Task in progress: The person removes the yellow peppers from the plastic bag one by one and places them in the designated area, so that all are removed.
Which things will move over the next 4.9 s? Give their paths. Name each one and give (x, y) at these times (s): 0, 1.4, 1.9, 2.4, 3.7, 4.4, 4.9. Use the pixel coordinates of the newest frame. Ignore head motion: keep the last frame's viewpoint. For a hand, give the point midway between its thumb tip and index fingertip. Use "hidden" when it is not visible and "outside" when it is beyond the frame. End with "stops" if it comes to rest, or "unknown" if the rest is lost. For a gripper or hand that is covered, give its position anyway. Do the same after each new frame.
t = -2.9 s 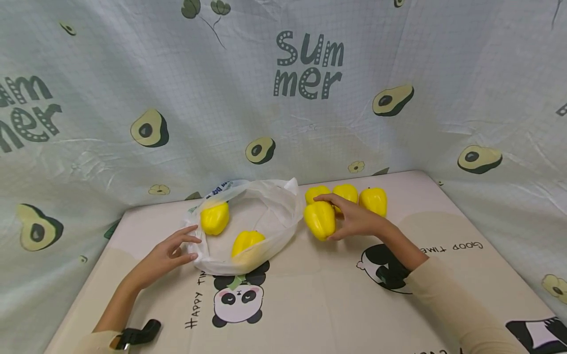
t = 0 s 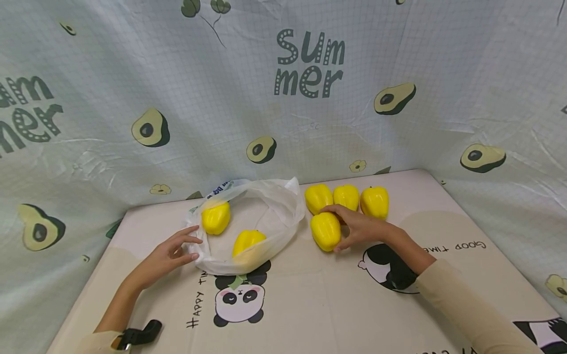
yellow bell pepper: (216, 217) (216, 217) (216, 217) (216, 217) (214, 216) (218, 216) (237, 214)
right hand: (324, 230) (299, 219) (262, 215) (236, 209) (210, 211) (213, 215) (235, 214)

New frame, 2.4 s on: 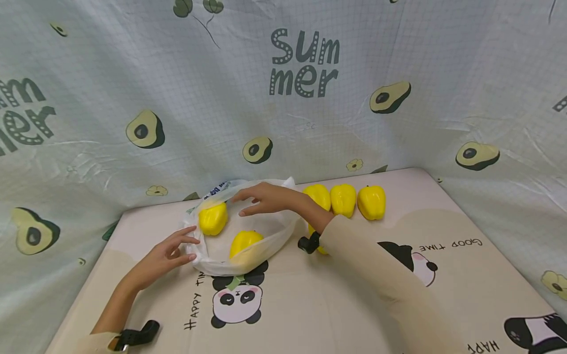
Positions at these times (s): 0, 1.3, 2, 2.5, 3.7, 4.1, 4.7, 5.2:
yellow bell pepper: (213, 218) (210, 217) (215, 217) (234, 215) (272, 216) (278, 217) (287, 215) (296, 209)
right hand: (233, 210) (206, 212) (209, 216) (231, 215) (270, 216) (278, 217) (286, 216) (292, 211)

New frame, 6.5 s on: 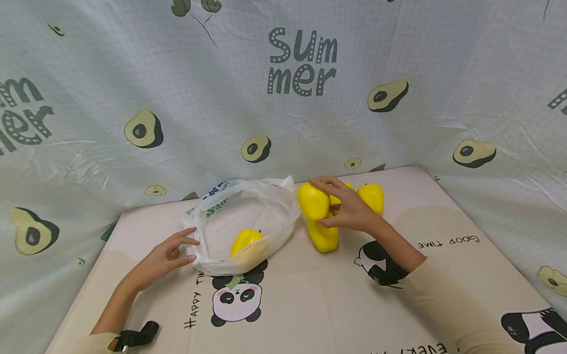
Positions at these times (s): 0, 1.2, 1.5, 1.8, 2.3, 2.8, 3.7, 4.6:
yellow bell pepper: (314, 202) (340, 203) (344, 204) (349, 208) (352, 215) (352, 222) (352, 223) (354, 227)
right hand: (309, 202) (336, 205) (341, 205) (346, 208) (350, 216) (349, 221) (349, 225) (353, 228)

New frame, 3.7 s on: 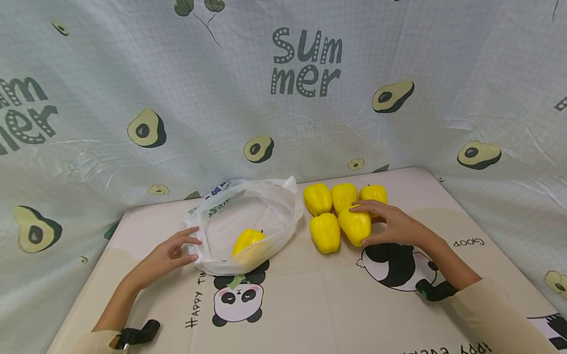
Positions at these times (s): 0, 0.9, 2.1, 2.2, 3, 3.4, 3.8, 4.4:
yellow bell pepper: (355, 225) (358, 237) (359, 230) stops
right hand: (352, 227) (355, 230) (356, 230) (356, 230) (354, 222) (340, 214) (308, 215) (265, 224)

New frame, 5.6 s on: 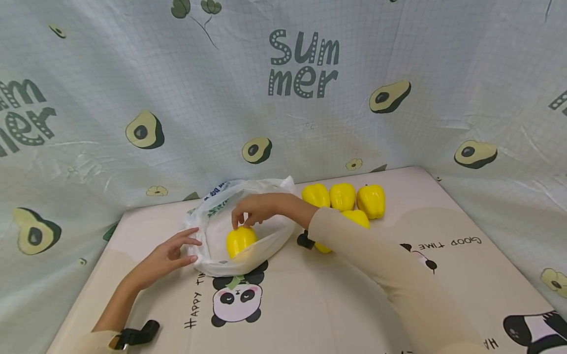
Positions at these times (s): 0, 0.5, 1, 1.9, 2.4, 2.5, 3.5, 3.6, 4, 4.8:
yellow bell pepper: (242, 243) (233, 247) (234, 246) (230, 230) (234, 222) (236, 221) (267, 215) (269, 214) (276, 214) (294, 214)
right hand: (237, 230) (229, 242) (230, 243) (226, 228) (228, 220) (230, 220) (262, 215) (264, 214) (270, 214) (290, 213)

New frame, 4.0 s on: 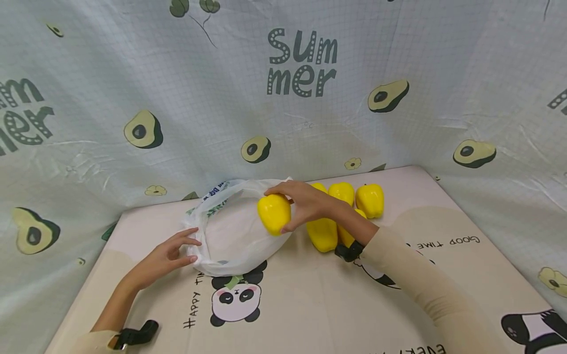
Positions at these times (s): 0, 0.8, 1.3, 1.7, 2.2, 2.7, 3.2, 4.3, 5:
yellow bell pepper: (275, 213) (293, 213) (308, 210) (321, 206) (330, 201) (341, 195) (354, 186) (380, 195) (389, 208)
right hand: (269, 213) (290, 212) (304, 208) (318, 205) (327, 199) (340, 193) (353, 185) (379, 193) (385, 204)

